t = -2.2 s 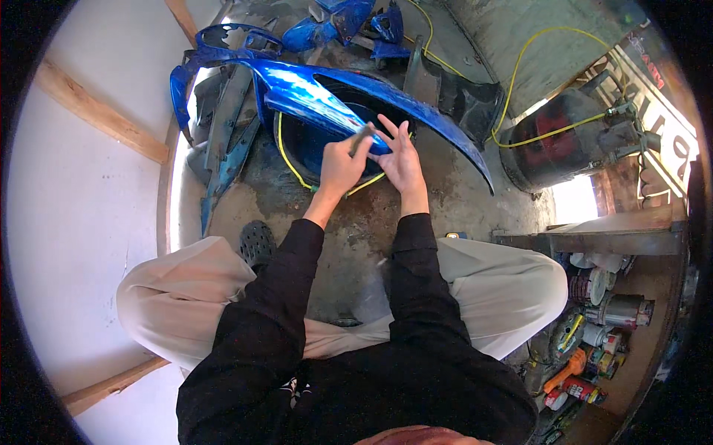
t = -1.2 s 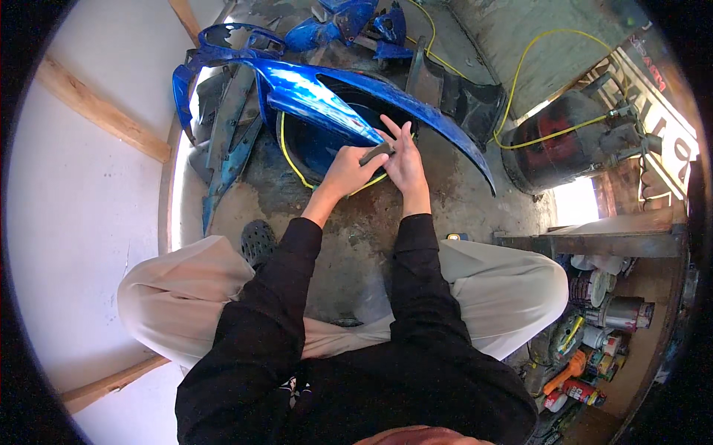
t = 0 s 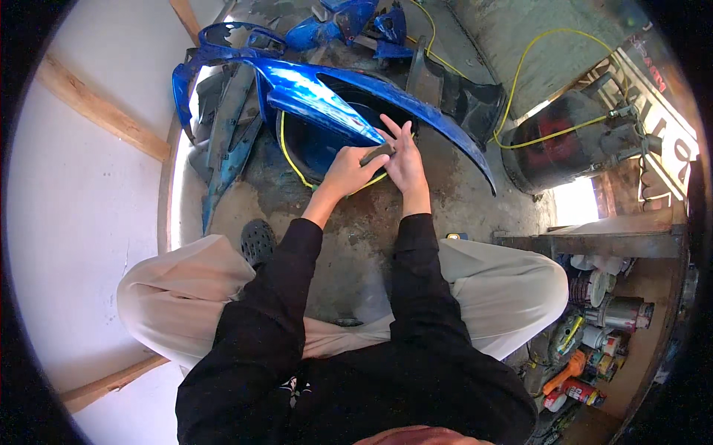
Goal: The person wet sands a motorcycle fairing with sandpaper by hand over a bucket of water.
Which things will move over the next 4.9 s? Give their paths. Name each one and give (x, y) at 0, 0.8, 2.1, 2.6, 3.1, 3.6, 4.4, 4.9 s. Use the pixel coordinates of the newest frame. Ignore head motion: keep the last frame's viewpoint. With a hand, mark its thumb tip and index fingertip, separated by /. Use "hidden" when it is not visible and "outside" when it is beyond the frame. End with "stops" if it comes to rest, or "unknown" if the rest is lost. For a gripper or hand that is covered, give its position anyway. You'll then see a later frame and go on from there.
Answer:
folded dark sandpaper: (377, 154) (366, 142) (368, 146) (356, 137) (368, 147) (378, 155) (374, 153) (361, 138)
left hand: (385, 153)/(384, 144) (380, 144)/(380, 135) (377, 146)/(376, 134) (372, 136)/(371, 124) (376, 144)/(376, 133) (382, 151)/(382, 141) (382, 152)/(382, 141) (374, 142)/(375, 130)

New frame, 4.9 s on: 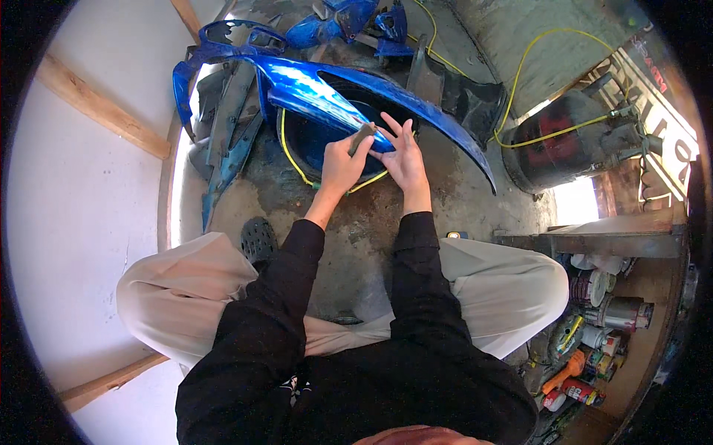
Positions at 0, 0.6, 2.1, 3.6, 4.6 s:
folded dark sandpaper: (361, 137) (374, 150) (371, 144) (378, 151) (381, 153)
left hand: (374, 140)/(375, 129) (383, 148)/(382, 139) (381, 145)/(380, 132) (382, 150)/(383, 136) (385, 151)/(386, 139)

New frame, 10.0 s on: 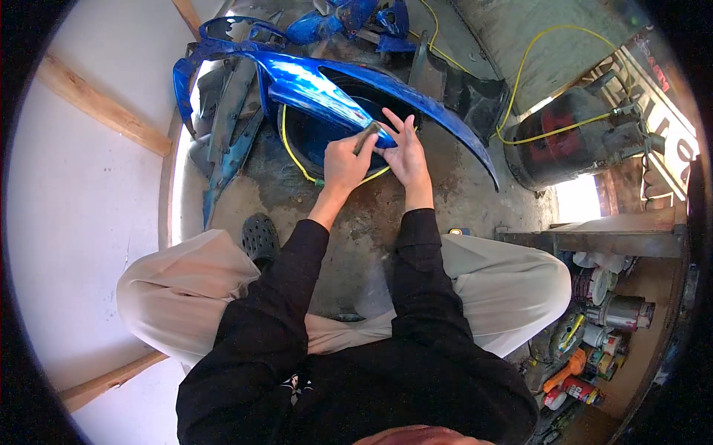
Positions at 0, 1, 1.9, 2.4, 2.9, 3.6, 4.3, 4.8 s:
folded dark sandpaper: (365, 136) (378, 147) (374, 144) (376, 146) (378, 148) (375, 146) (357, 132) (382, 149)
left hand: (379, 137)/(378, 128) (387, 148)/(386, 142) (384, 144)/(382, 134) (386, 145)/(383, 140) (385, 147)/(383, 140) (382, 142)/(381, 135) (374, 135)/(373, 124) (386, 147)/(385, 135)

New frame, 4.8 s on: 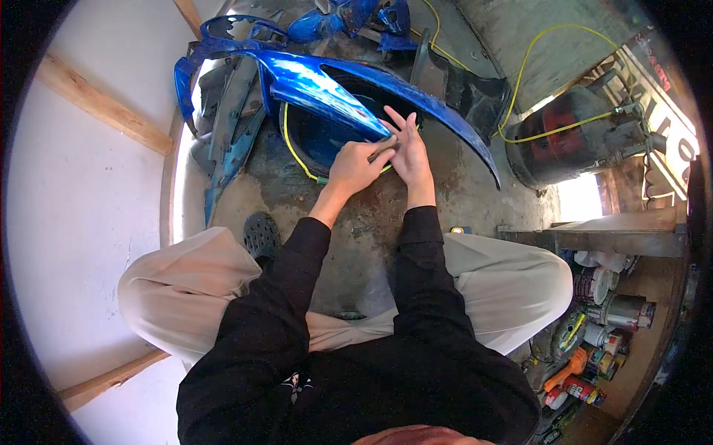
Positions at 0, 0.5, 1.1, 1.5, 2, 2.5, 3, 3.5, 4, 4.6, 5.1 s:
folded dark sandpaper: (383, 147) (361, 132) (368, 136) (364, 133) (381, 146) (378, 145) (378, 146) (378, 145) (370, 138) (360, 129) (371, 134)
left hand: (387, 145)/(387, 133) (374, 130)/(372, 120) (388, 145)/(386, 133) (379, 135)/(377, 127) (387, 145)/(386, 137) (387, 147)/(386, 139) (388, 148)/(385, 142) (385, 142)/(382, 136) (384, 141)/(380, 141) (375, 130)/(373, 121) (383, 135)/(382, 124)

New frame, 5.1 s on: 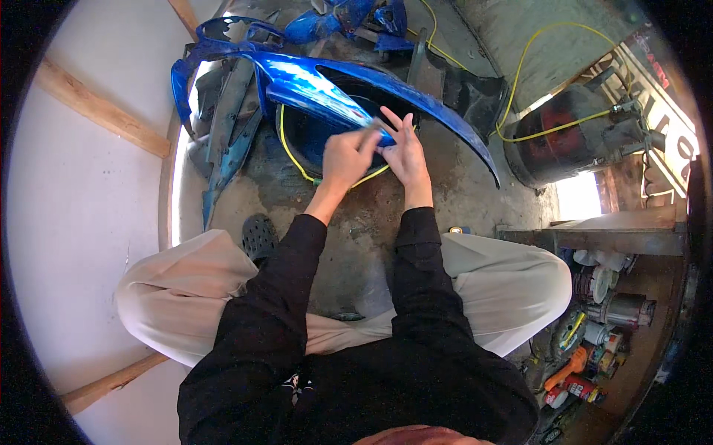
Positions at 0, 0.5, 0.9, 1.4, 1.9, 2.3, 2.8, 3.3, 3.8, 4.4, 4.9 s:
folded dark sandpaper: (368, 135) (378, 142) (375, 130) (384, 142) (351, 117) (337, 109) (332, 106) (310, 94) (290, 89) (368, 132) (353, 121)
left hand: (380, 136)/(379, 125) (383, 135)/(381, 131) (375, 124)/(372, 122) (384, 141)/(384, 133) (358, 115)/(355, 115) (342, 105)/(338, 110) (346, 107)/(342, 108) (326, 93)/(322, 100) (308, 85)/(305, 95) (366, 123)/(362, 123) (352, 111)/(346, 109)
right hand: (413, 109)/(382, 104) (415, 109)/(383, 105) (418, 109)/(384, 105) (418, 110)/(385, 105) (419, 109)/(384, 104) (420, 110)/(385, 105) (425, 111)/(385, 106) (424, 111)/(384, 105) (404, 110)/(381, 103) (390, 123)/(387, 106) (390, 123)/(387, 105)

